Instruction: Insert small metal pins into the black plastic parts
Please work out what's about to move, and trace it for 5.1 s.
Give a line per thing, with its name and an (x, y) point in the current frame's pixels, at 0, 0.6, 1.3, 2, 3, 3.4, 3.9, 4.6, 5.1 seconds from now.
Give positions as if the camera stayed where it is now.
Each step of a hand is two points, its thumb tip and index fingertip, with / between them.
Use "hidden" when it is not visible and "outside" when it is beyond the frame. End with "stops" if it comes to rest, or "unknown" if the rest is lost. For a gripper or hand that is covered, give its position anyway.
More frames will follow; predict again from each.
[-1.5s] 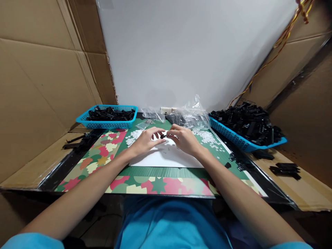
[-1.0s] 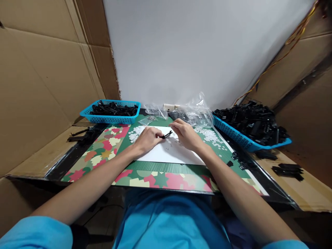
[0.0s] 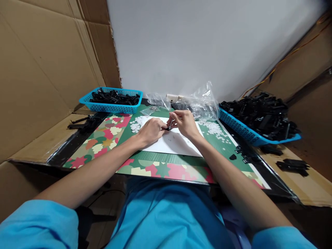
black plastic part: (167, 129) (167, 129) (170, 125) (170, 123) (171, 114) (175, 110) (178, 110) (177, 116) (172, 117)
left hand: (167, 130)/(167, 134) (166, 130)/(165, 135) (167, 129)/(169, 128) (168, 125)/(170, 124) (165, 123)/(166, 126) (166, 122)/(172, 122) (170, 123)/(172, 121) (167, 118)/(171, 112) (165, 117)/(172, 112)
right hand: (169, 112)/(170, 123) (168, 113)/(169, 125) (182, 104)/(178, 114) (172, 122)/(172, 124) (173, 118)/(174, 120) (180, 113)/(181, 117) (181, 120)/(181, 123) (184, 114)/(181, 113) (180, 118)/(175, 118)

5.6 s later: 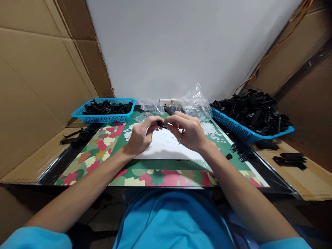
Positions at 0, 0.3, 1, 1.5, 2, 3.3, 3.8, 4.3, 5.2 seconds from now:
black plastic part: (161, 124) (161, 125) (162, 125) (162, 125) (160, 123) (164, 118) (163, 120) (166, 123) (166, 126)
thin metal rod tool: (181, 137) (179, 140) (179, 136) (179, 137) (172, 140) hidden hidden hidden hidden
left hand: (156, 126)/(163, 121) (157, 125)/(164, 122) (155, 126)/(163, 122) (153, 125)/(161, 121) (153, 124)/(160, 121) (153, 121)/(156, 117) (152, 124)/(154, 117) (154, 127)/(157, 120) (156, 130)/(161, 124)
right hand: (168, 124)/(164, 125) (168, 125)/(164, 126) (165, 124)/(164, 125) (167, 122)/(164, 122) (165, 126)/(161, 124) (165, 122)/(167, 116) (183, 114)/(185, 103) (178, 112)/(181, 117) (168, 120)/(171, 126)

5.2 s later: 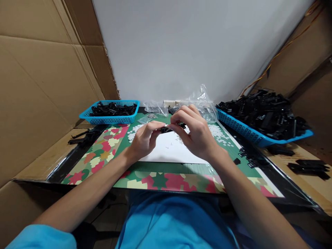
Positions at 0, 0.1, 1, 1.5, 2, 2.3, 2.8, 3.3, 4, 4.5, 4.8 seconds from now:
black plastic part: (169, 129) (169, 128) (169, 126) (168, 125) (165, 126) (166, 127) (165, 125) (168, 128) (168, 136) stops
thin metal rod tool: hidden hidden (184, 133) (184, 133) (181, 137) (181, 145) (183, 140) hidden hidden hidden hidden
left hand: (159, 132)/(164, 126) (159, 132)/(163, 126) (166, 131)/(167, 126) (165, 131)/(166, 125) (165, 131)/(166, 125) (164, 132)/(167, 126) (164, 130)/(166, 123) (165, 133)/(166, 131) (164, 139)/(164, 141) stops
right hand: (171, 122)/(174, 128) (172, 121)/(175, 127) (171, 127)/(168, 127) (171, 126)/(168, 125) (171, 129)/(165, 128) (173, 130)/(165, 132) (172, 131)/(166, 126) (175, 124)/(172, 118) (167, 124)/(170, 127) (162, 126)/(168, 129) (162, 127)/(168, 129)

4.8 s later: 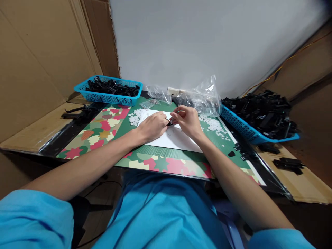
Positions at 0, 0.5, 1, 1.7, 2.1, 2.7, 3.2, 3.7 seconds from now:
left hand: (168, 125)/(164, 127) (168, 125)/(165, 127) (166, 124)/(165, 127) (167, 123)/(167, 124) (168, 122)/(169, 121) (168, 124)/(168, 124) (166, 125)/(166, 127) (167, 125)/(165, 126)
right hand: (169, 112)/(174, 116) (168, 113)/(173, 118) (168, 116)/(173, 118) (180, 107)/(179, 112) (175, 119)/(173, 122) (175, 123)/(172, 124) (173, 126)/(172, 127) (175, 118)/(173, 120)

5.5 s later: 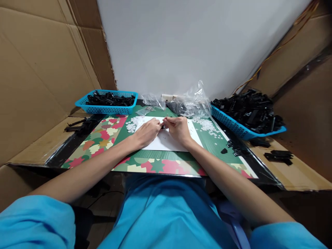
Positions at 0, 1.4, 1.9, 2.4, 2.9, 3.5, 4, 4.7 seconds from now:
black plastic part: (163, 126) (164, 126) (163, 126) (166, 128) (169, 118) (148, 102) (149, 106) (156, 118)
left hand: (161, 128)/(161, 130) (164, 129)/(161, 130) (165, 128)/(161, 130) (165, 129)/(162, 131) (162, 122)/(165, 118) (146, 106)/(146, 102) (147, 108)/(147, 104) (155, 120)/(155, 117)
right hand: (164, 119)/(165, 128) (165, 119)/(166, 123) (165, 119)/(167, 123) (167, 114)/(169, 119) (180, 110)/(176, 115) (154, 123)/(155, 123) (155, 120)/(156, 122) (163, 119)/(164, 120)

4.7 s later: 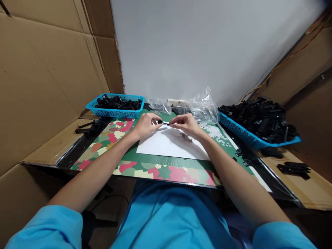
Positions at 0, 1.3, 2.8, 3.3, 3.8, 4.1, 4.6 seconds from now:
black plastic part: (163, 122) (167, 130) stops
left hand: (162, 124)/(162, 122) (166, 134)/(165, 133) (167, 136)/(168, 136) (167, 136)/(167, 137) (165, 135)/(166, 135) (163, 133)/(167, 132) (166, 135)/(169, 134)
right hand: (170, 125)/(171, 125) (173, 126)/(173, 125) (179, 130)/(171, 122) (177, 129)/(170, 123) (176, 128)/(170, 125) (182, 119)/(175, 121) (175, 117)/(178, 125)

